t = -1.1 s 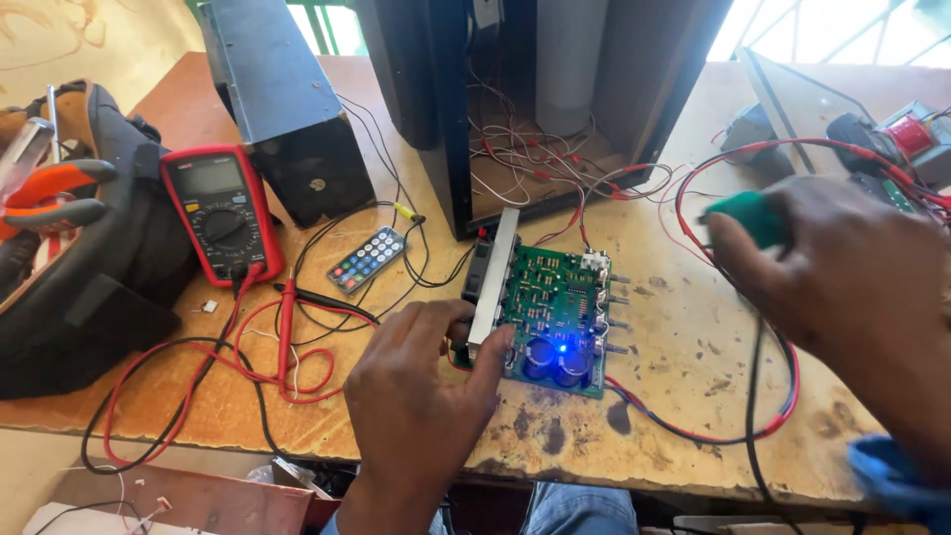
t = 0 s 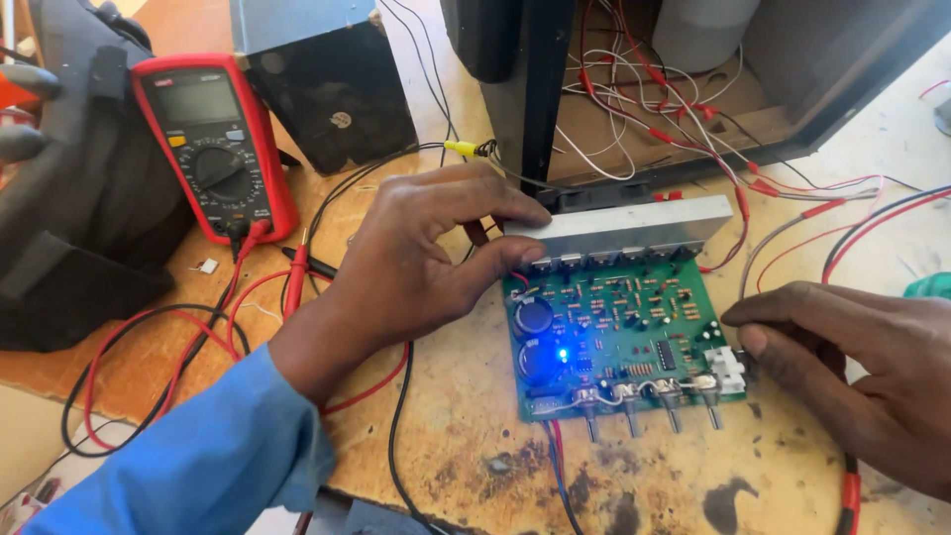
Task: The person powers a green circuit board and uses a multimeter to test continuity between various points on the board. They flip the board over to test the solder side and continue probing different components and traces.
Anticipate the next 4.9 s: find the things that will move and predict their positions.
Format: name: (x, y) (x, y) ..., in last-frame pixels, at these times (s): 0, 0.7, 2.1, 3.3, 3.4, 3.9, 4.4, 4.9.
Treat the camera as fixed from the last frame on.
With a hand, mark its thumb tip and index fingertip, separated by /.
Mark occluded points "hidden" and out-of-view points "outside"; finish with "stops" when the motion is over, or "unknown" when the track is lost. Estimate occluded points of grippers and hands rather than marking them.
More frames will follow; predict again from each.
green circuit board with heatsink: (621, 324) (625, 322) (634, 327) (587, 294) (583, 296) (572, 303) (588, 287) (585, 284)
left hand: (544, 244)/(545, 223) (533, 239)/(534, 213) (525, 234)/(540, 212) (525, 234)/(538, 209) (524, 235)/(535, 210) (520, 247)/(527, 223) (527, 233)/(540, 208) (523, 233)/(541, 209)
right hand: (751, 334)/(729, 319) (755, 339)/(740, 336) (778, 357)/(756, 343) (801, 438)/(788, 424) (692, 413)/(622, 382) (690, 469)/(708, 456) (793, 482)/(732, 390) (759, 403)/(696, 342)

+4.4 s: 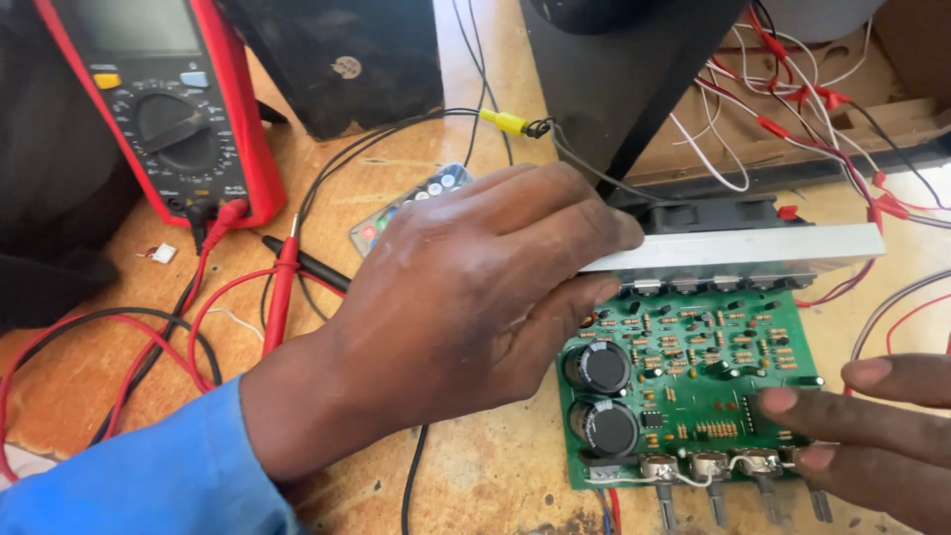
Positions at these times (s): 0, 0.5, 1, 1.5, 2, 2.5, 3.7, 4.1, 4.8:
green circuit board with heatsink: (698, 364) (696, 361) (677, 374) (669, 376) (671, 373) (666, 373) (672, 373) (675, 376) (678, 382)
left hand: (608, 273)/(628, 237) (606, 275)/(628, 238) (594, 280)/(612, 246) (594, 281)/(610, 250) (595, 283)/(610, 248) (595, 286)/(609, 252) (598, 281)/(616, 218) (600, 277)/(601, 227) (601, 279)/(606, 231)
right hand: outside/(795, 446) (850, 484)/(770, 396) (665, 505)/(643, 454) (679, 529)/(663, 483) (744, 533)/(702, 441) outside/(694, 418) outside/(703, 394) (682, 497)/(698, 410) (694, 486)/(694, 415)

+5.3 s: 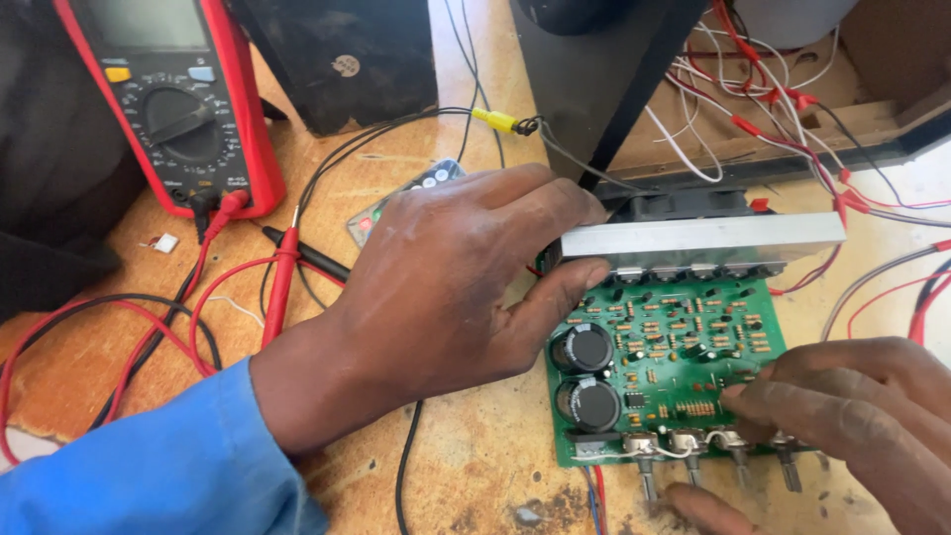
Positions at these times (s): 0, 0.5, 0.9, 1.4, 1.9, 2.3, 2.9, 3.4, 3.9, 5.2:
green circuit board with heatsink: (675, 349) (679, 344) (681, 346) (677, 348) (674, 340) (676, 340) (648, 363) (697, 335) stops
red digital multimeter: (174, 95) (174, 95) (174, 95) (174, 95) (174, 95) (174, 95) (174, 95) (174, 95) (174, 95) (269, 226)
red test probe: (282, 282) (282, 282) (282, 282) (282, 282) (282, 282) (282, 282) (282, 282) (280, 286) outside (121, 224)
black test probe: (319, 260) (319, 260) (319, 260) (319, 260) (319, 260) (319, 260) (319, 260) (319, 260) (348, 283) (357, 240)
left hand: (596, 264)/(592, 223) (595, 264)/(593, 222) (600, 264)/(597, 222) (602, 263)/(591, 228) (607, 250)/(612, 213) (608, 250)/(614, 207) (423, 184)/(434, 137) (270, 314)/(254, 257) outside (152, 224)/(108, 151)
right hand: (664, 496)/(716, 383) (697, 489)/(678, 455) (714, 499)/(679, 460) (693, 502)/(678, 426) (680, 502)/(680, 429) (686, 465)/(690, 415) (687, 489)/(681, 439) (407, 404)/(429, 372) (360, 314)/(372, 284) (305, 282)/(304, 170)

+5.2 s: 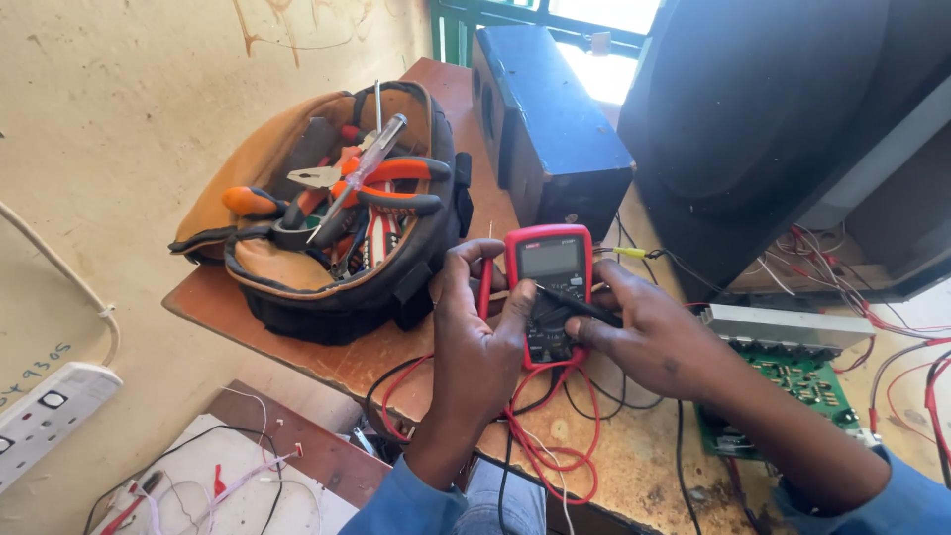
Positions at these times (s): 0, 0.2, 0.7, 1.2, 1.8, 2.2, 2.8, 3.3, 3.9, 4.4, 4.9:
red test probe: (486, 285) (490, 286) (481, 285) (791, 349) (765, 368) (777, 373) (780, 385) (772, 402) (787, 424) hidden hidden
black test probe: (582, 308) (590, 309) (793, 322) (938, 342) (849, 425) (842, 434) (862, 432) (846, 434) (839, 425) (831, 435) (829, 436)
left hand: (524, 285)/(502, 253) (534, 284)/(508, 254) (490, 293)/(495, 244) (866, 359)/(863, 356) (811, 365)/(798, 361) (812, 371)/(791, 366) (800, 376)/(777, 386) (808, 376)/(771, 386) (817, 398)/(764, 402) (777, 403)/(746, 417) (751, 424)/(748, 439)
right hand: (566, 324)/(554, 269) (574, 324)/(566, 282) (812, 340)/(770, 296) outside (865, 428)/(806, 407) (855, 438)/(795, 418) (826, 430)/(774, 440) (807, 441)/(776, 429) (816, 428)/(777, 421) (803, 435)/(766, 434) (798, 437)/(772, 429)

